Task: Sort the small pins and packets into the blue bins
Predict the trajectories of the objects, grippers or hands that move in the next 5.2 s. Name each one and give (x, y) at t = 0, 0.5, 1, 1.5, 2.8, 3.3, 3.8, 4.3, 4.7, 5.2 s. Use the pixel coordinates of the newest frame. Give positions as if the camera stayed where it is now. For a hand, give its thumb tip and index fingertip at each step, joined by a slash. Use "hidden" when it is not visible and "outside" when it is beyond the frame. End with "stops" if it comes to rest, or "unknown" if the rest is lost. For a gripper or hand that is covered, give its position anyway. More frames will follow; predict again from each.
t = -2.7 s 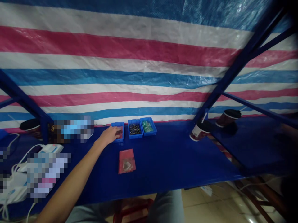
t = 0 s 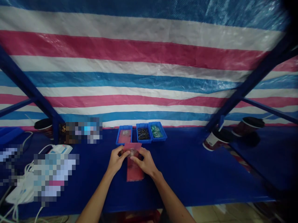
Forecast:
right hand: (132, 156)/(131, 152) (135, 154)/(132, 149) (134, 154)/(132, 152) (136, 153)/(133, 149) (135, 153)/(137, 156) stops

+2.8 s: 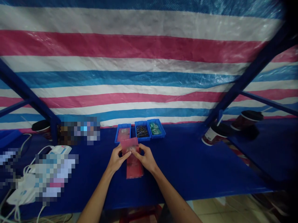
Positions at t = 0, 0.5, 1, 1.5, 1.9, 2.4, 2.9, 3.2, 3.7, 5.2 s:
pink packet of small parts: (130, 146) (131, 143) (130, 144) (130, 145) (129, 147) (130, 147) (130, 147) (130, 147) (130, 146) (126, 134)
left hand: (130, 152)/(130, 148) (131, 152)/(130, 146) (131, 153)/(131, 147) (131, 152)/(131, 148) (130, 151)/(130, 148) (130, 151)/(130, 148) (129, 150)/(130, 148) (129, 151)/(130, 148) (129, 151)/(130, 147) (126, 136)/(128, 132)

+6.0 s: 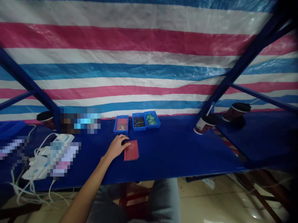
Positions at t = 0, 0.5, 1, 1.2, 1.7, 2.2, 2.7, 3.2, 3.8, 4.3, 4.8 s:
pink packet of small parts: (131, 150) (133, 147) (135, 141) (131, 141) (129, 137) (129, 132) (128, 131) (127, 132) (125, 132) (125, 136) (124, 135)
left hand: (129, 142)/(129, 140) (130, 141)/(129, 141) (129, 138)/(128, 133) (130, 139)/(130, 132) (128, 136)/(127, 135) (127, 135)/(127, 135) (127, 136)/(127, 136) (128, 137)/(129, 135) (125, 135)/(126, 135) stops

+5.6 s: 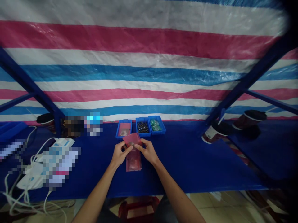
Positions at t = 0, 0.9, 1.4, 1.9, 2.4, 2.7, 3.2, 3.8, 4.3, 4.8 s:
pink packet of small parts: (133, 142) (122, 117) (129, 128) stops
pink packet of small parts: (134, 161) (134, 161) (134, 161) (134, 161) (134, 161) (134, 161) (134, 162) (136, 148) (134, 148) (133, 147)
blue bin of pink packets: (124, 129) (124, 129) (124, 129) (124, 129) (124, 129) (125, 129) (130, 128) stops
left hand: (133, 147)/(132, 146) (121, 122)/(124, 120) (131, 130)/(130, 122) (130, 129)/(128, 122) (128, 131)/(129, 124) (129, 131)/(129, 124) (133, 129)/(134, 121) (133, 147)/(133, 143) stops
right hand: (136, 145)/(136, 146) (140, 141)/(141, 138) (141, 140)/(140, 140) (141, 140)/(141, 142) (137, 143)/(137, 143) (133, 154)/(136, 148) (134, 152)/(137, 152) (139, 143)/(141, 143) (134, 147)/(134, 148) (134, 147)/(133, 145)

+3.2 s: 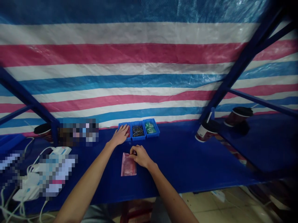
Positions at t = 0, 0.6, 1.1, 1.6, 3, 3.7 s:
pink packet of small parts: (129, 165) (129, 151) (127, 151) (127, 150) (127, 145) (127, 145)
left hand: (128, 133)/(129, 126) (127, 150)/(127, 147) (127, 151)/(129, 149) (126, 151)/(127, 149) stops
right hand: (129, 156)/(131, 155) (132, 146)/(134, 146) (128, 150)/(128, 151) (128, 151)/(127, 149) (127, 151)/(126, 146) (128, 149)/(128, 146)

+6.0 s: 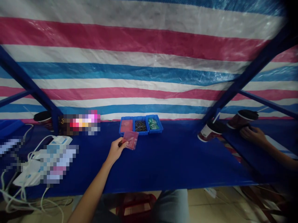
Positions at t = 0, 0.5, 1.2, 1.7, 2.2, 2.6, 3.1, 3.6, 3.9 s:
pink packet of small parts: (130, 140) (131, 138) (127, 124) (126, 125) (129, 125) (129, 125) hidden hidden hidden
blue bin of dark pins: (141, 125) (141, 125) (141, 125) (141, 125) (141, 125) (141, 125) (142, 126) (142, 130) (141, 131)
left hand: (127, 143)/(125, 145) (127, 142)/(125, 146) (120, 127)/(122, 131) (122, 126)/(122, 121) (127, 127)/(129, 122) (129, 128)/(131, 121) (141, 117)/(142, 116) (140, 120)/(140, 120) (140, 123)/(141, 123)

